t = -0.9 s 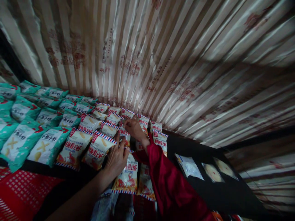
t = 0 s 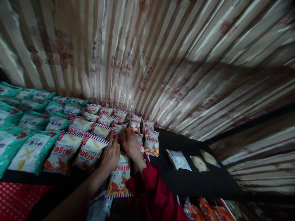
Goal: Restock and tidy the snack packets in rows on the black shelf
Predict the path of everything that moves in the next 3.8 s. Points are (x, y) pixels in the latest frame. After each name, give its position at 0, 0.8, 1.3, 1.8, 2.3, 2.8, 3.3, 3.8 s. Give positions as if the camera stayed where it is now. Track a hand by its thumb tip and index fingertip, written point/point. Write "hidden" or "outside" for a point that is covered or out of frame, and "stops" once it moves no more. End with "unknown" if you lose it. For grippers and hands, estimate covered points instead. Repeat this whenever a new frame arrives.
red and cream snack packet: (119, 139) (119, 137) (119, 137) (118, 137) (120, 134) (117, 134) (112, 136) (114, 135)
left hand: (117, 144)/(119, 135) (114, 153)/(120, 134) (118, 150)/(121, 135) (114, 148)/(123, 139) (117, 147)/(123, 139) (116, 146)/(118, 136) (115, 142)/(114, 131) (116, 141)/(116, 130)
right hand: (126, 135)/(123, 129) (122, 133)/(121, 126) (121, 126)/(120, 124) (123, 128)/(123, 124) (130, 126)/(126, 124) (127, 125)/(125, 121) (108, 126)/(107, 131) (108, 124)/(109, 128)

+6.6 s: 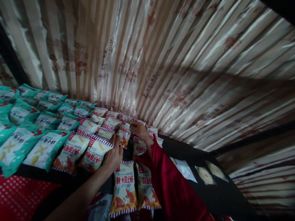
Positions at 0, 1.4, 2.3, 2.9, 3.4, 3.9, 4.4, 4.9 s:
red and cream snack packet: (124, 188) (124, 188) (124, 188) (124, 188) (121, 189) (120, 184) (124, 176) (127, 153)
left hand: (120, 146)/(120, 136) (122, 147)/(124, 140) (120, 146)/(123, 140) (120, 151)/(123, 144) (124, 160)/(127, 154) (120, 160)/(123, 153) (120, 162)/(127, 156) (124, 164)/(129, 156)
right hand: (131, 127)/(128, 127) (132, 128)/(131, 122) (127, 140)/(122, 139) (136, 175)/(131, 167) (119, 204)/(124, 179) (115, 198)/(123, 176) (121, 183)/(127, 166) (126, 165)/(132, 151)

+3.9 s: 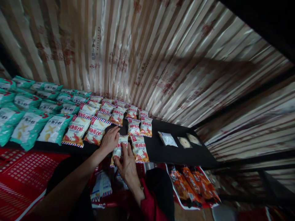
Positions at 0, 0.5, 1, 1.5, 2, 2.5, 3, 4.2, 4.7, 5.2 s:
red and cream snack packet: (120, 150) (123, 144) (123, 128) (119, 122) (117, 120) stops
red and cream snack packet: (140, 149) (140, 149) (140, 149) (140, 149) (140, 149) (140, 149) (140, 149) (138, 146) (134, 144) (127, 137)
left hand: (118, 133)/(120, 129) (118, 133)/(123, 129) (121, 134)/(125, 129) (123, 135)/(123, 126) (120, 132)/(121, 125) (120, 131)/(120, 125) (120, 131)/(121, 125) (121, 141)/(125, 135) (122, 142)/(124, 138) (118, 139)/(118, 132)
right hand: (116, 157)/(121, 144) (120, 147)/(124, 137) (123, 136)/(127, 126) (123, 132)/(124, 122) (119, 130)/(121, 121) (118, 130)/(119, 122) (118, 131)/(120, 123) (138, 148)/(148, 144) (133, 150)/(143, 142) (122, 145)/(134, 137)

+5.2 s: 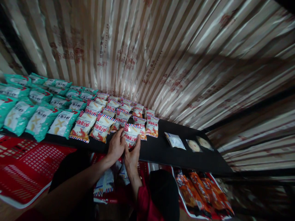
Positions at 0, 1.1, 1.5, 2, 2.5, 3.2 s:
red and cream snack packet: (132, 136) (123, 129) (122, 128) (121, 127) (117, 132) (117, 132)
red and cream snack packet: (141, 126) (141, 126) (141, 126) (141, 126) (141, 126) (146, 124)

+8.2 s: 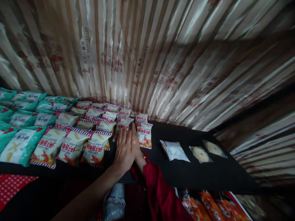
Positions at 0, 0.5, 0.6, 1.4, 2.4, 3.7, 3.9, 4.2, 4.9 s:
red and cream snack packet: (145, 134) (145, 134) (145, 134) (145, 134) (146, 134) (143, 134) (144, 134) (144, 135) (127, 143)
left hand: (132, 141)/(130, 129) (126, 140)/(126, 130) (125, 140)/(125, 129) unknown
right hand: (128, 135)/(132, 123) (126, 133)/(129, 123) (126, 132)/(129, 123) (126, 129)/(128, 121) (137, 131)/(138, 123) (145, 140)/(153, 133) (146, 140)/(154, 134) (148, 141)/(156, 134) (131, 152)/(139, 141)

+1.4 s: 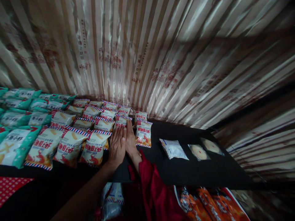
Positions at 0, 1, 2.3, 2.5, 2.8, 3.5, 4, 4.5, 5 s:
red and cream snack packet: (144, 133) (146, 134) (142, 133) (143, 133) (144, 134) (127, 143) (123, 143) (121, 140) (120, 139)
right hand: (126, 129)/(127, 120) (136, 131)/(138, 122) (145, 139)/(152, 132) (146, 139)/(153, 133) (148, 140)/(156, 133) (131, 151)/(138, 140) (127, 152)/(135, 141) (125, 149)/(132, 138) (124, 150)/(129, 139)

